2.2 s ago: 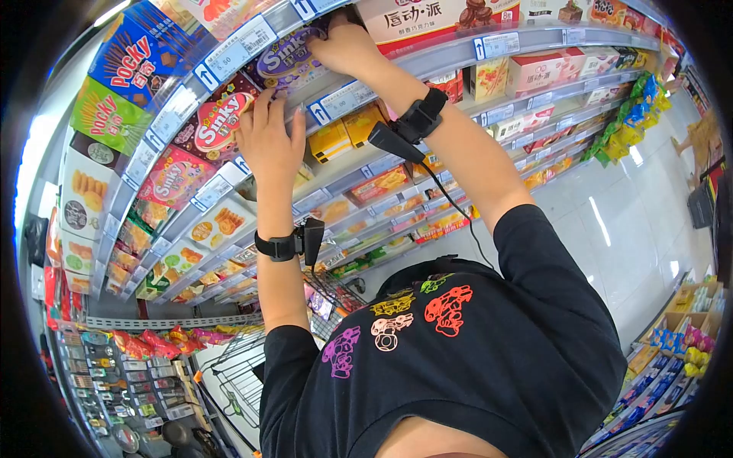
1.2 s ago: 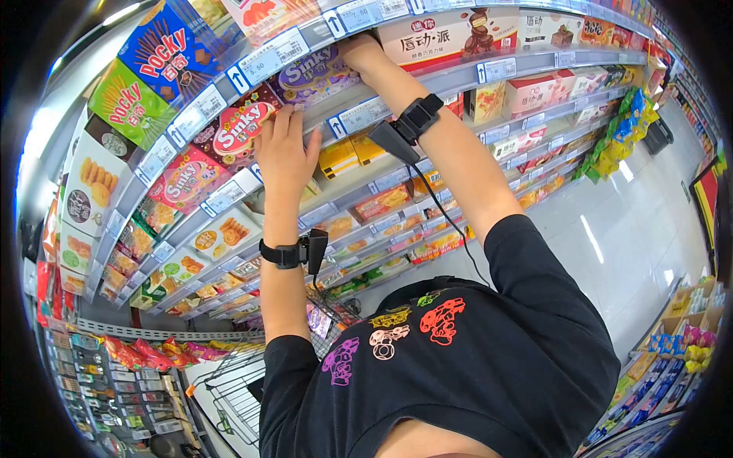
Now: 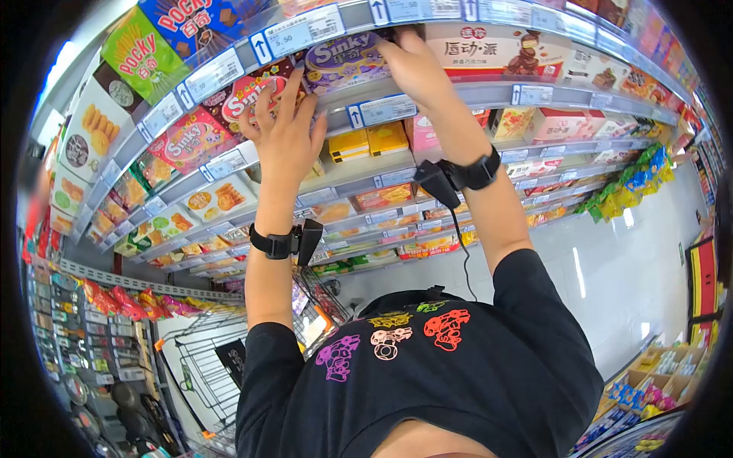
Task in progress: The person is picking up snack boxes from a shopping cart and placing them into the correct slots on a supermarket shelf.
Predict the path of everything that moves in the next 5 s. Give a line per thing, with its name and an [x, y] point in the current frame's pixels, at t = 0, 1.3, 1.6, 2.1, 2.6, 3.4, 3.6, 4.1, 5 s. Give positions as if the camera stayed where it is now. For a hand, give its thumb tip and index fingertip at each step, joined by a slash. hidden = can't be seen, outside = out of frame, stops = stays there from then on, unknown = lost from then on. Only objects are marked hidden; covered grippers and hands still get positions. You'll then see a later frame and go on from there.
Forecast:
left hand: [320, 117]/[313, 100] [199, 174]/[162, 163] [197, 173]/[159, 163] [194, 169]/[160, 157] [195, 172]/[161, 161] [234, 273]/[220, 266] [266, 315]/[258, 313] [278, 335]/[279, 341] [271, 328]/[273, 328]
right hand: [378, 42]/[380, 29] [286, 103]/[296, 80] [289, 103]/[300, 81] [295, 106]/[295, 87] [293, 108]/[289, 85] [237, 276]/[230, 272] [261, 314]/[260, 312] [293, 317]/[298, 317] [271, 318]/[277, 318]

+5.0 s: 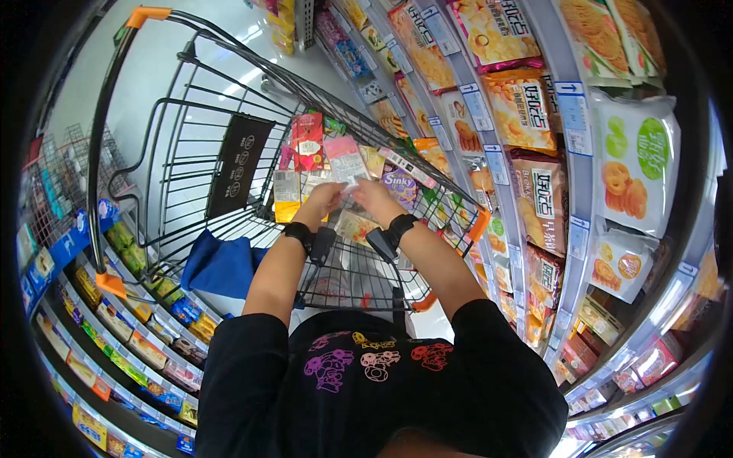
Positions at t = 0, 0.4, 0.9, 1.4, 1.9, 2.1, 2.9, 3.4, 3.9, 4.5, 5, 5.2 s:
pink Pejoy biscuit box: [346, 164] [360, 212] [464, 413] [489, 431] [529, 421] [541, 414] [545, 398] [543, 397] [553, 383] [548, 390] [561, 379] [569, 372]
left hand: [341, 184]/[341, 187] [348, 219]/[349, 215] [471, 440]/[496, 404] [501, 428]/[510, 418] [537, 427]/[548, 413] [551, 421]/[559, 408] [559, 387]/[555, 382] [554, 390]/[551, 386] [540, 395]/[554, 379] [544, 394]/[561, 395] [561, 380]/[571, 382] [566, 374]/[574, 372]
right hand: [357, 178]/[356, 180] [380, 234]/[377, 228] [457, 422]/[453, 409] [472, 451]/[475, 439] [520, 434]/[523, 418] [533, 426]/[539, 406] [552, 408]/[553, 409] [550, 405]/[548, 407] [531, 390]/[546, 382] [543, 370]/[559, 378] [560, 372]/[569, 375] [563, 368]/[567, 368]

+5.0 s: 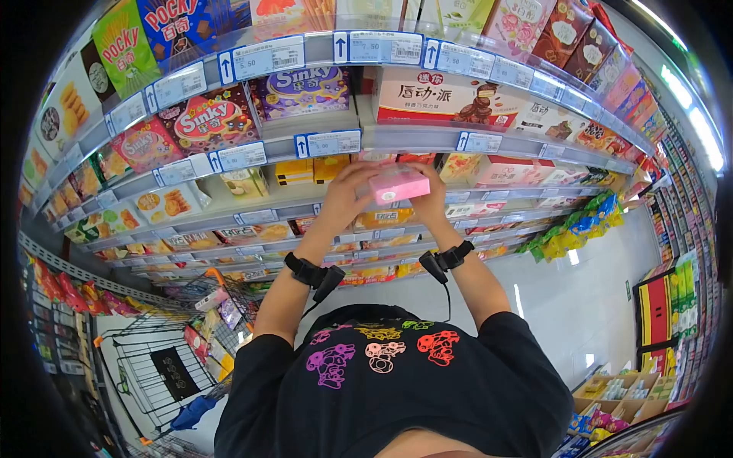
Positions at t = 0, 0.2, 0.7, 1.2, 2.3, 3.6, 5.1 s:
pink Pejoy biscuit box: [400, 185] [397, 167] [384, 170] [382, 168] [380, 166] [376, 164] [372, 168]
left hand: [375, 195]/[380, 170] [370, 184]/[366, 167] [363, 176]/[356, 164] [366, 182]/[355, 155] [370, 175]/[363, 153] [371, 179]/[358, 152] [319, 342]/[318, 341]
right hand: [401, 186]/[410, 165] [396, 180]/[405, 168] [391, 179]/[402, 164] [385, 181]/[402, 170] [388, 176]/[402, 162] [391, 178]/[403, 163] [388, 354]/[390, 360]

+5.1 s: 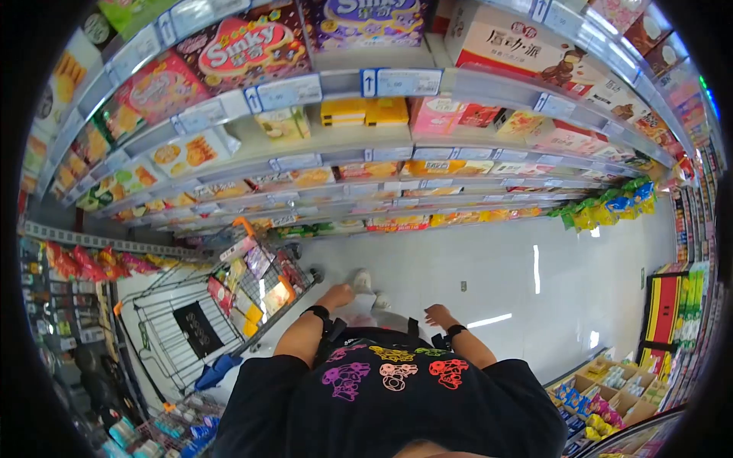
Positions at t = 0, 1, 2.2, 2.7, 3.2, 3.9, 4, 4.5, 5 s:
yellow Pejoy biscuit box: [276, 298] [276, 298] [296, 305] [283, 305] [271, 296] [308, 249] [331, 219] [372, 194] [361, 182]
left hand: [354, 294]/[352, 294] [205, 318]/[214, 316] [248, 310]/[252, 311] [229, 309]/[234, 310] [216, 310]/[216, 307] [212, 343]/[203, 309] [189, 407]/[172, 356] unknown
right hand: [421, 309]/[422, 315] [227, 302]/[231, 307] [253, 304]/[262, 303] [241, 301]/[247, 302] [231, 302]/[237, 310] [312, 295]/[297, 285] [342, 290]/[324, 280] [386, 312]/[372, 280] [388, 341]/[375, 303]

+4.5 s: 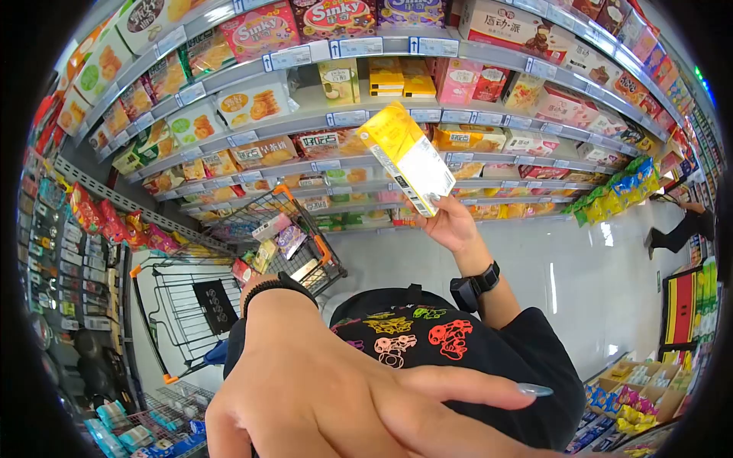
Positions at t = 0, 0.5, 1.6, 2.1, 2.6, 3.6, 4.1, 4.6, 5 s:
yellow Pejoy biscuit box: [407, 158] [414, 141] [365, 127] [372, 122] [422, 99] [423, 106] [420, 108] [429, 101] [428, 102]
left hand: outside [391, 148]/[341, 87] [330, 121]/[310, 81] [333, 108]/[320, 76] [397, 85]/[387, 55] [421, 107]/[422, 101] [400, 100]/[403, 97] [422, 119]/[414, 106] [421, 119]/[414, 106]
right hand: [435, 197]/[420, 177] [443, 193]/[430, 165] [412, 168]/[368, 153] [422, 146]/[369, 138] [455, 123]/[416, 117] [427, 138]/[438, 106] [432, 140]/[441, 103] [435, 128]/[447, 101] [436, 129]/[445, 102]

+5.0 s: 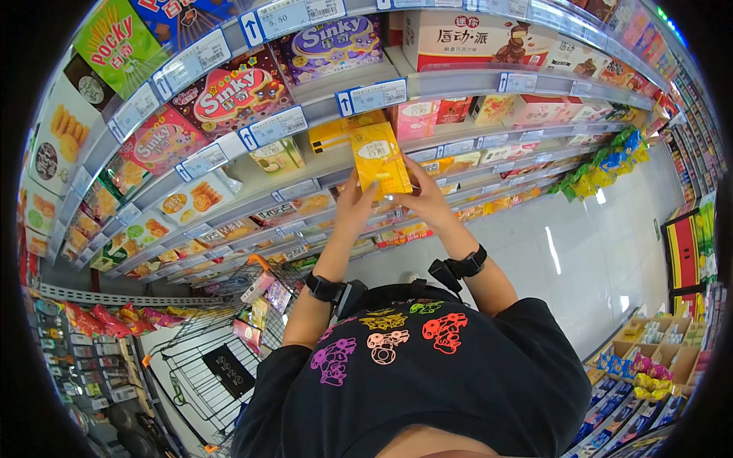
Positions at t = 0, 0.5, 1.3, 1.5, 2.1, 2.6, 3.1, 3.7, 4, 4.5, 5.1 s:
yellow Pejoy biscuit box: [380, 160] [378, 160] [374, 146] [371, 136] [371, 127] stops
left hand: [376, 185]/[366, 164] [377, 191]/[361, 164] [363, 162]/[351, 140] [361, 159]/[350, 140] [361, 149]/[349, 136] [361, 145]/[343, 120] [362, 142]/[342, 118] [362, 144]/[345, 120] [362, 144]/[344, 119] [364, 142]/[346, 117] [367, 137]/[351, 134]
right hand: [395, 199]/[402, 155] [400, 193]/[404, 156] [395, 151]/[394, 128] [390, 150]/[396, 127] [388, 143]/[398, 128] [390, 138]/[397, 126] [389, 139]/[400, 131] [430, 124]/[447, 111] [425, 128]/[439, 113] [425, 131]/[440, 113] [426, 137]/[444, 108]

